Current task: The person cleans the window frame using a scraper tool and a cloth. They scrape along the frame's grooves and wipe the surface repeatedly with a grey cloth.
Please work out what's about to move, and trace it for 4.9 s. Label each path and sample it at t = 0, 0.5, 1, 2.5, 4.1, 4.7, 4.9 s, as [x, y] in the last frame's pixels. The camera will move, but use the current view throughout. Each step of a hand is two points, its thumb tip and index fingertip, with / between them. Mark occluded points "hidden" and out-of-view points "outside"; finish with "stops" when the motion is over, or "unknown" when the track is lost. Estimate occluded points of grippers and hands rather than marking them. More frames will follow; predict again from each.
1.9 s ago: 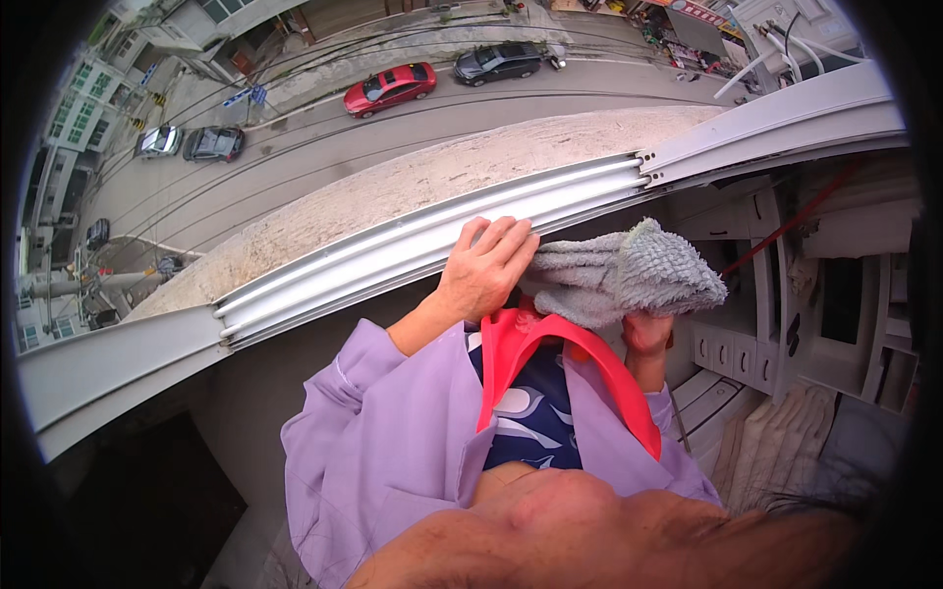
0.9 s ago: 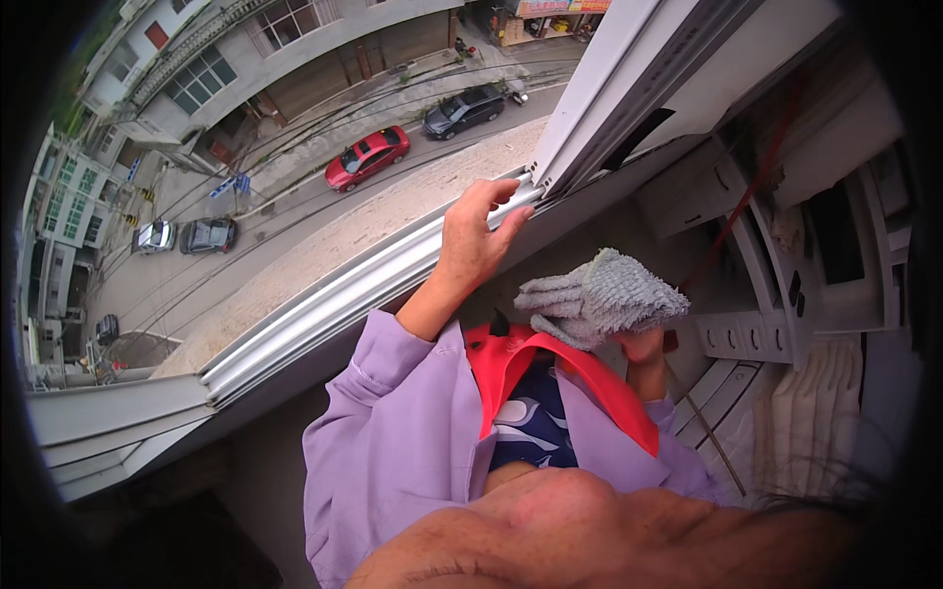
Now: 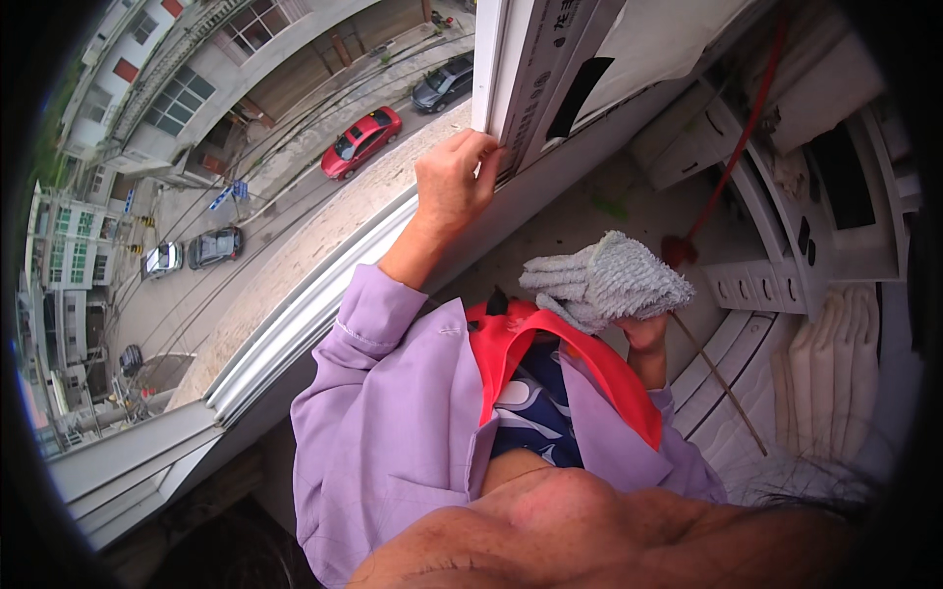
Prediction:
grey cloth: [613, 281] [601, 279] [588, 279] [443, 313] [399, 332] [317, 374] [314, 391]
sliding glass window sash with printed frame: [525, 77] [491, 89] [369, 119] [163, 376] [127, 396] [139, 404] [139, 404]
left hand: [499, 150]/[491, 149] [461, 185]/[454, 183] [398, 232]/[394, 229] [250, 372]/[247, 371] [242, 382]/[219, 396] [303, 401]/[292, 382] [270, 419]/[275, 414]
right hand: [605, 322]/[620, 273] [592, 319]/[602, 273] [582, 324]/[586, 272] [470, 346]/[451, 328] [421, 362]/[408, 353] [370, 384]/[345, 360] [382, 360]/[353, 335]

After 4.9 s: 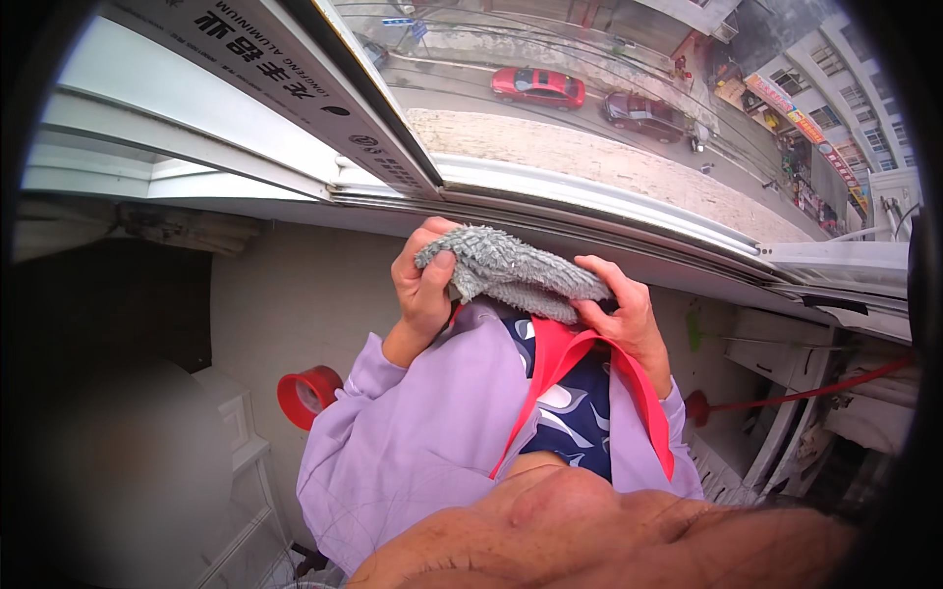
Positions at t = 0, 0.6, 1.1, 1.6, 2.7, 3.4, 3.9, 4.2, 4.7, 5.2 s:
grey cloth: [511, 268] [484, 277] [472, 283] [456, 269] [577, 318] [616, 356] [490, 295] [479, 287] [497, 280] [460, 213]
black scraper tool: hidden hidden [557, 269] [543, 308] [584, 272] [661, 305] [567, 325] [495, 331] [549, 309] hidden
left hand: [446, 248]/[456, 249] [393, 242]/[414, 248] [340, 258]/[370, 249] [456, 255]/[440, 255] [588, 342]/[593, 316] [589, 347]/[606, 333] [493, 270]/[514, 281] [484, 269]/[500, 276] [462, 279]/[476, 271] [454, 235]/[445, 203]
right hand: [580, 300]/[585, 260] [583, 292]/[575, 270] [597, 294]/[585, 271] [594, 320]/[567, 262] [606, 327]/[592, 309] [639, 361]/[638, 348] [564, 352]/[565, 347] [508, 347]/[525, 288] [534, 295]/[533, 283] [471, 249]/[468, 245]

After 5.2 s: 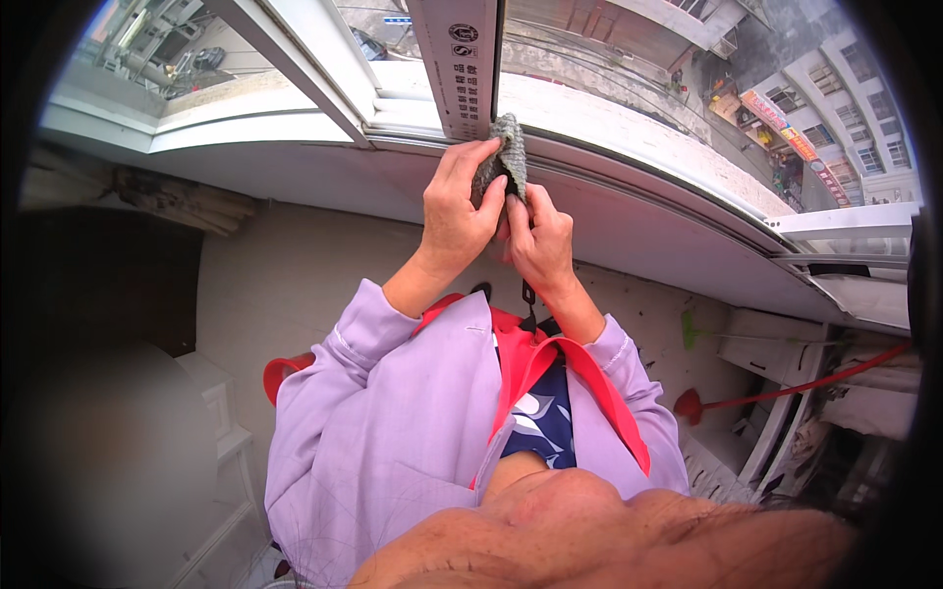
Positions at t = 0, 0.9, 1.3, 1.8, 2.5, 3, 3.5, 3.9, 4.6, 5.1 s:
grey cloth: [504, 159] [496, 185] [504, 162] [572, 195] [502, 126] [640, 189] [602, 189] [717, 219] [685, 225] [696, 234]
black scraper tool: hidden hidden hidden [590, 234] [611, 275] [689, 278] [709, 282] [721, 284] [739, 292] [757, 296]
left hand: [497, 179]/[493, 145] [486, 204]/[489, 175] [488, 162]/[489, 141] [538, 193]/[552, 167] [495, 146]/[505, 131] [657, 201]/[679, 187] [585, 173]/[600, 154] [702, 220]/[723, 211] [713, 217]/[733, 213] [680, 202]/[702, 197]
right hand: [510, 197]/[507, 194] [511, 227]/[513, 222] [522, 200]/[515, 201] [590, 249]/[584, 241] [615, 304]/[619, 280] [689, 308]/[692, 286] [709, 308]/[712, 288] [719, 311]/[722, 292] [736, 319]/[740, 301] [752, 319]/[756, 306]

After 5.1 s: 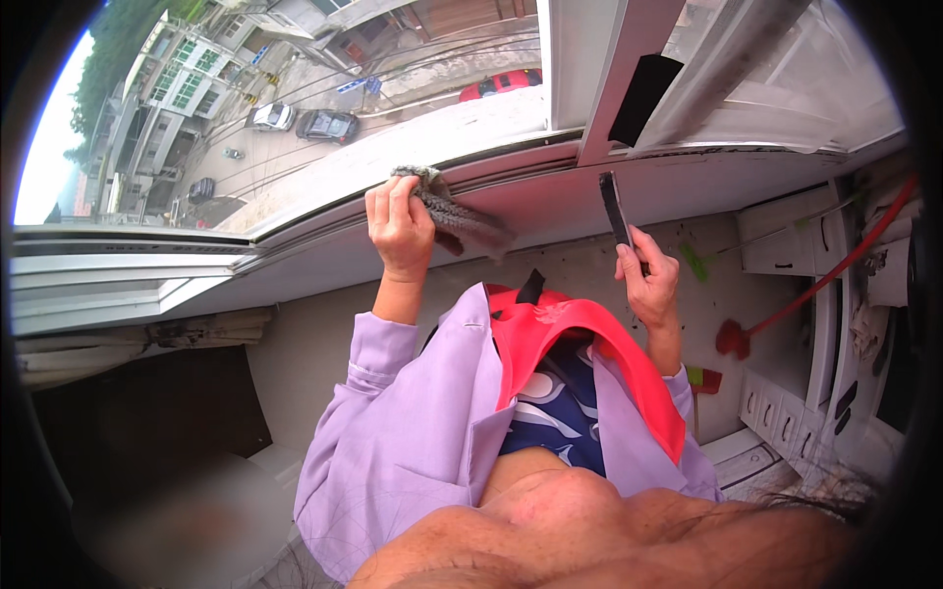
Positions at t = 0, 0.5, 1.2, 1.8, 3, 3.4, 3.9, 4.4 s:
grey cloth: [445, 209] [412, 217] [389, 221] [390, 223] [506, 160] [510, 186] [429, 212] hidden
black scraper tool: [616, 215] [610, 219] [629, 194] [599, 123] [573, 88] [561, 88] [560, 96] [566, 96]
sliding glass window sash with printed frame: [133, 241] [133, 241] [133, 241] [134, 261] [143, 269] [151, 257] [155, 257] [171, 258]
left hand: [406, 195]/[413, 177] [372, 206]/[379, 192] [354, 214]/[360, 200] [360, 215]/[364, 200] [514, 181]/[516, 157] [480, 190]/[487, 167] [494, 188]/[498, 163] [593, 180]/[594, 150]
right hand: [622, 248]/[622, 228] [617, 249]/[616, 230] [622, 230]/[628, 208] [587, 128]/[624, 91] [537, 111]/[617, 43] stops

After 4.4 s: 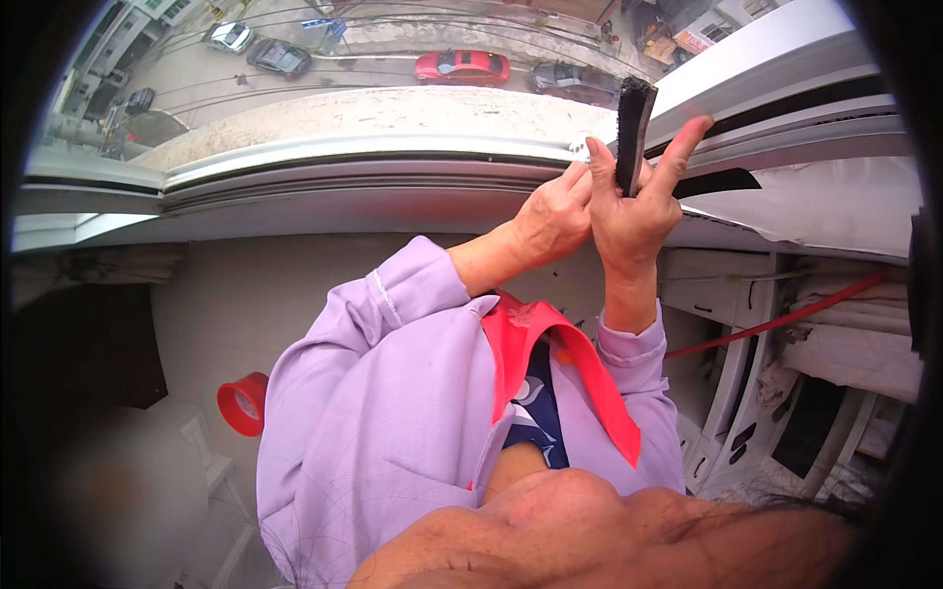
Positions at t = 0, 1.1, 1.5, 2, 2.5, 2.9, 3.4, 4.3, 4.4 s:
grey cloth: hidden [614, 165] [560, 250] [534, 243] [476, 224] [459, 266] [413, 227] [354, 235] [351, 234]
black scraper tool: [632, 140] [706, 229] [689, 245] [574, 229] [514, 266] [470, 281] [461, 253] [340, 233] [335, 234]
left hand: [597, 211]/[612, 186] [592, 195]/[618, 174] [543, 233]/[564, 236] [544, 220]/[541, 224] [492, 182]/[488, 200] [480, 226]/[465, 239] [378, 213]/[379, 208] [302, 241]/[310, 241] [298, 252]/[305, 249]
right hand: [591, 143]/[706, 121] [650, 218]/[672, 190] [635, 237]/[648, 212] [539, 260]/[563, 230] [534, 287]/[545, 232] [483, 301]/[479, 261] [481, 260]/[472, 230] [391, 241]/[367, 223] [392, 240]/[364, 222]

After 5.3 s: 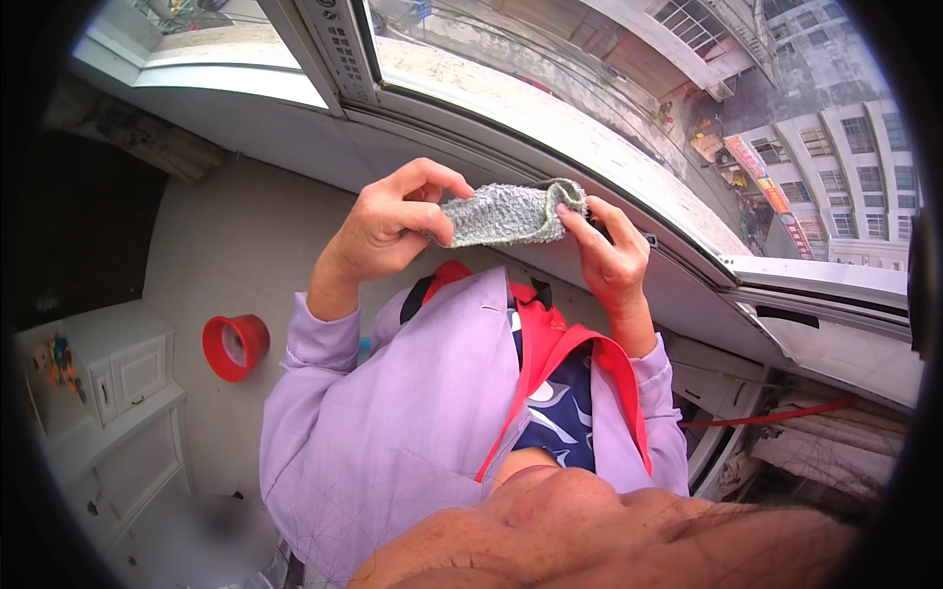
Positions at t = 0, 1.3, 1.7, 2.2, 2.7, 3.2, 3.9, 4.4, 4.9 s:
grey cloth: [508, 214] [459, 173] [453, 156] [457, 139] [462, 139] [430, 124] [439, 125] [478, 151] [488, 154]
black scraper tool: [611, 225] hidden [521, 202] [520, 166] [519, 174] hidden hidden hidden hidden
sliding glass window sash with printed frame: [342, 49] [342, 49] [342, 49] [342, 49] [342, 49] [342, 49] [329, 20] outside outside
left hand: [434, 234]/[443, 237] [445, 174]/[442, 164] [437, 153]/[432, 142] [431, 136]/[423, 120] [425, 134]/[426, 118] [400, 117]/[372, 92] [407, 132]/[379, 74] [396, 129]/[373, 74] [373, 76]/[368, 68]
right hand: [580, 230]/[564, 208] [538, 207]/[520, 179] [516, 209]/[498, 178] [521, 185]/[486, 149] [516, 204]/[484, 153] [506, 189]/[469, 139] [508, 191]/[478, 143] [572, 231]/[545, 176] [548, 214]/[527, 163]

